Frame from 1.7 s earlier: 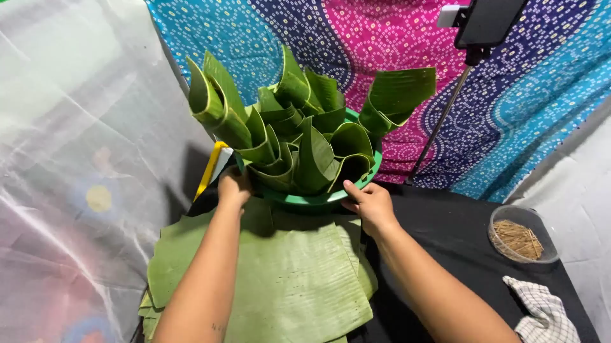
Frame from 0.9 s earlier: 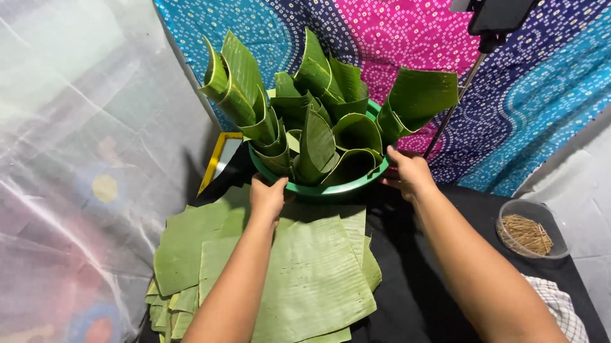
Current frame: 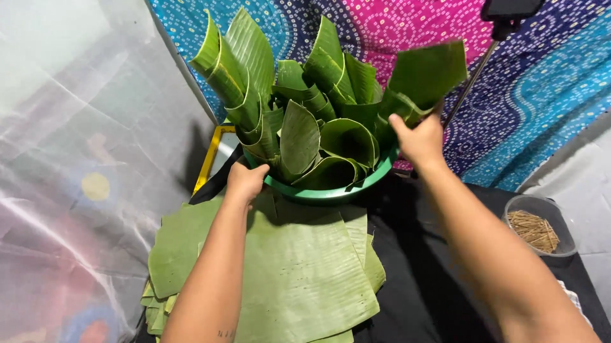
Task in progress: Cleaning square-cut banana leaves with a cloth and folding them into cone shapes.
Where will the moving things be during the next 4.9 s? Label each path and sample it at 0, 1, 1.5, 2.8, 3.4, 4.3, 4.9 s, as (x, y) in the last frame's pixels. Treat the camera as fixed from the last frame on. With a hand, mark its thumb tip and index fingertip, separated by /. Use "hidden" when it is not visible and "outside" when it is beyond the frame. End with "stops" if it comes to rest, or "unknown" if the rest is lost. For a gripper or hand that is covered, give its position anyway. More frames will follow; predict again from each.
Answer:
nested banana leaf cones: (418, 88) (406, 89) (406, 89) (406, 89) hidden hidden hidden
square-cut banana leaf: (291, 281) (291, 281) (284, 273) (477, 310) (490, 313) (500, 320) (477, 315)
white checkered cloth: (576, 303) (576, 303) (576, 303) (576, 303) (576, 303) (439, 325) (530, 311)
left hand: (268, 169)/(257, 167) (236, 202)/(228, 192) (225, 287)/(206, 278) (390, 299)/(382, 277) (400, 295)/(404, 289) (400, 294)/(395, 293) (398, 292)/(391, 293)
right hand: (389, 115)/(417, 106) (387, 196)/(394, 180) (345, 265)/(359, 237) (518, 299)/(519, 297) (557, 307)/(567, 294) (440, 309)/(450, 292) (526, 303)/(516, 280)

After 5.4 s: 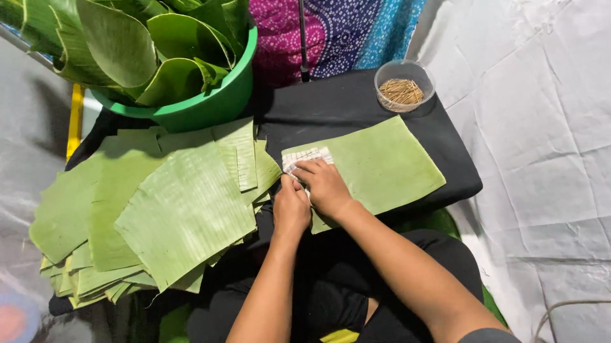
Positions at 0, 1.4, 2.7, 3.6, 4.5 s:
white checkered cloth: (307, 170) (422, 169) (330, 200) (475, 176) (475, 176)
left hand: (296, 190)/(296, 189) (301, 192)/(300, 191) (295, 194)/(296, 190) (326, 195)/(333, 196) (304, 186)/(303, 197)
right hand: (302, 183)/(292, 174) (437, 164)/(416, 149) (314, 212)/(307, 193) (371, 240)/(376, 194) (414, 129)/(424, 111)

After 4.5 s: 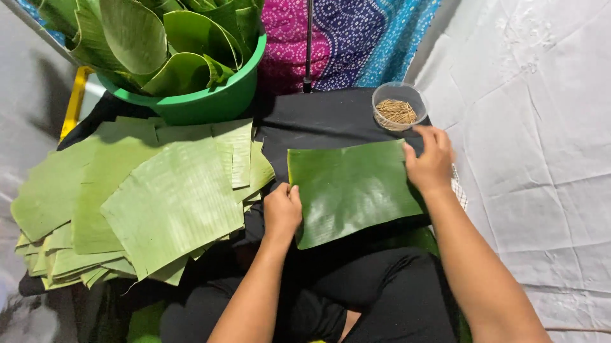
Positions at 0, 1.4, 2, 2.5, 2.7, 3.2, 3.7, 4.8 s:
white checkered cloth: (458, 189) (405, 187) (323, 195) (389, 170) (311, 184) (401, 171) (315, 183) (358, 166)
left hand: (295, 189)/(293, 199) (293, 188)/(291, 197) (290, 188)/(289, 196) (291, 190)/(290, 192) (282, 190)/(282, 185) (289, 189)/(288, 190) stops
right hand: (403, 146)/(414, 130) (409, 186)/(406, 178) (318, 192)/(305, 188) (404, 168)/(387, 152) (311, 193)/(294, 185) (407, 166)/(394, 155) (297, 186)/(287, 177) (346, 168)/(334, 154)

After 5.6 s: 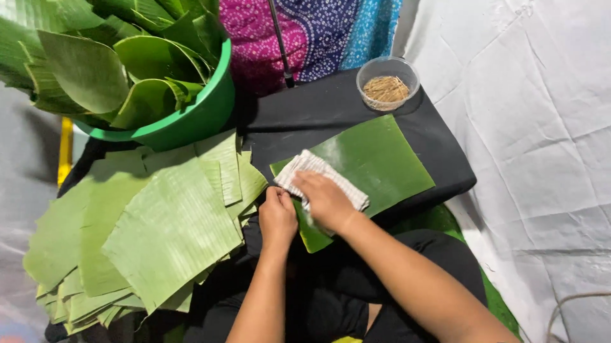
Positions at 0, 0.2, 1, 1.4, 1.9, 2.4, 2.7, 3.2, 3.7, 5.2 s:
square-cut banana leaf: (353, 178) (346, 180) (346, 178) (346, 179) (344, 181) (352, 178) (345, 184) (353, 178) (345, 185) (366, 219)
white checkered cloth: (320, 186) (385, 164) (358, 196) (370, 193) (401, 190) (319, 217) (388, 183) (310, 179) (424, 151) (474, 195)
left hand: (284, 195)/(284, 197) (281, 195)/(284, 197) (282, 194)/(281, 196) (284, 194)/(284, 196) (283, 195)/(283, 198) (285, 196)/(284, 198) (287, 195)/(287, 198) (288, 197)/(286, 199) (288, 199)/(286, 200) (287, 219)/(290, 216)
right hand: (305, 192)/(292, 180) (377, 157)/(360, 153) (352, 175)/(338, 175) (367, 173)/(352, 171) (385, 170)/(386, 163) (304, 212)/(291, 197) (384, 154)/(373, 149) (286, 189)/(277, 178) (403, 138)/(391, 133) (437, 240)/(433, 230)

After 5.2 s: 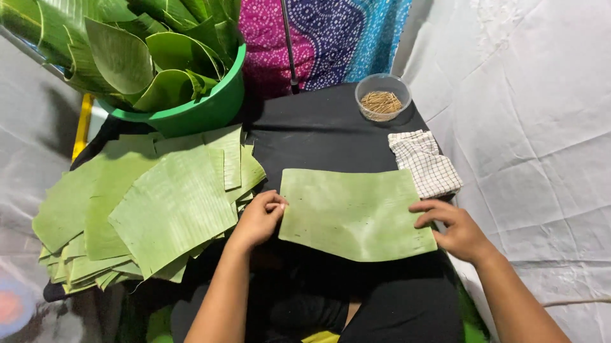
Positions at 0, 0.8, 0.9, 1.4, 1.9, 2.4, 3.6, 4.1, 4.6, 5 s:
square-cut banana leaf: (355, 212) (378, 182) (362, 185) (339, 184) (342, 169) (314, 165) (367, 184) (348, 180) (340, 185) (342, 196)
left hand: (283, 207)/(286, 205) (339, 171)/(344, 172) (361, 185)/(360, 188) (378, 232)/(368, 212) (330, 222)/(315, 189) (332, 225)/(329, 198) (295, 241)/(353, 240) (348, 251)/(344, 227) (336, 248)/(330, 230) (340, 250)/(315, 216)
right hand: (419, 237)/(415, 227) (381, 172)/(403, 179) (371, 152)/(390, 168) (351, 164)/(358, 172) (343, 177)/(351, 149) (346, 239)/(337, 235) (354, 217)/(348, 186) (325, 221)/(342, 175) (335, 210)/(333, 159) (337, 203)/(340, 188)

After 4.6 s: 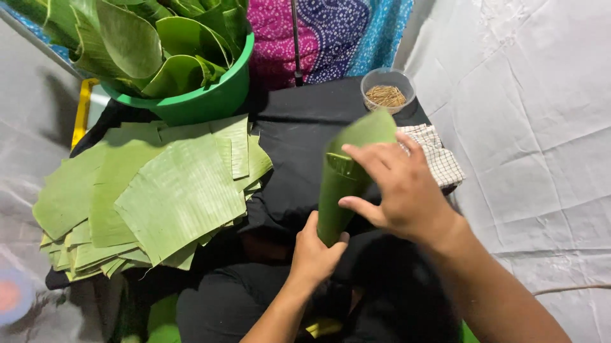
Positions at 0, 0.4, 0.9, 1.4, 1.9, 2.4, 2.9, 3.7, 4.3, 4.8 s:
square-cut banana leaf: (348, 176) (351, 187) (350, 194) (360, 200) (354, 194) (332, 169) (348, 179) (359, 189) (352, 180) (324, 158)
left hand: (343, 240)/(336, 222) (347, 241)/(322, 207) (335, 244)/(317, 222) (326, 243)/(329, 242) (347, 263)/(349, 229) (337, 240)/(332, 210) (346, 251)/(336, 211) (333, 237)/(343, 206) (348, 244)/(347, 217) (341, 216)/(334, 189)
right hand: (345, 200)/(345, 149) (347, 193)/(350, 178) (347, 180)/(342, 158) (364, 172)/(359, 160) (358, 188)/(351, 168) (325, 257)/(344, 181) (330, 228)/(364, 144) (354, 190)/(363, 155) (361, 191)/(370, 153) (344, 221)/(349, 198)

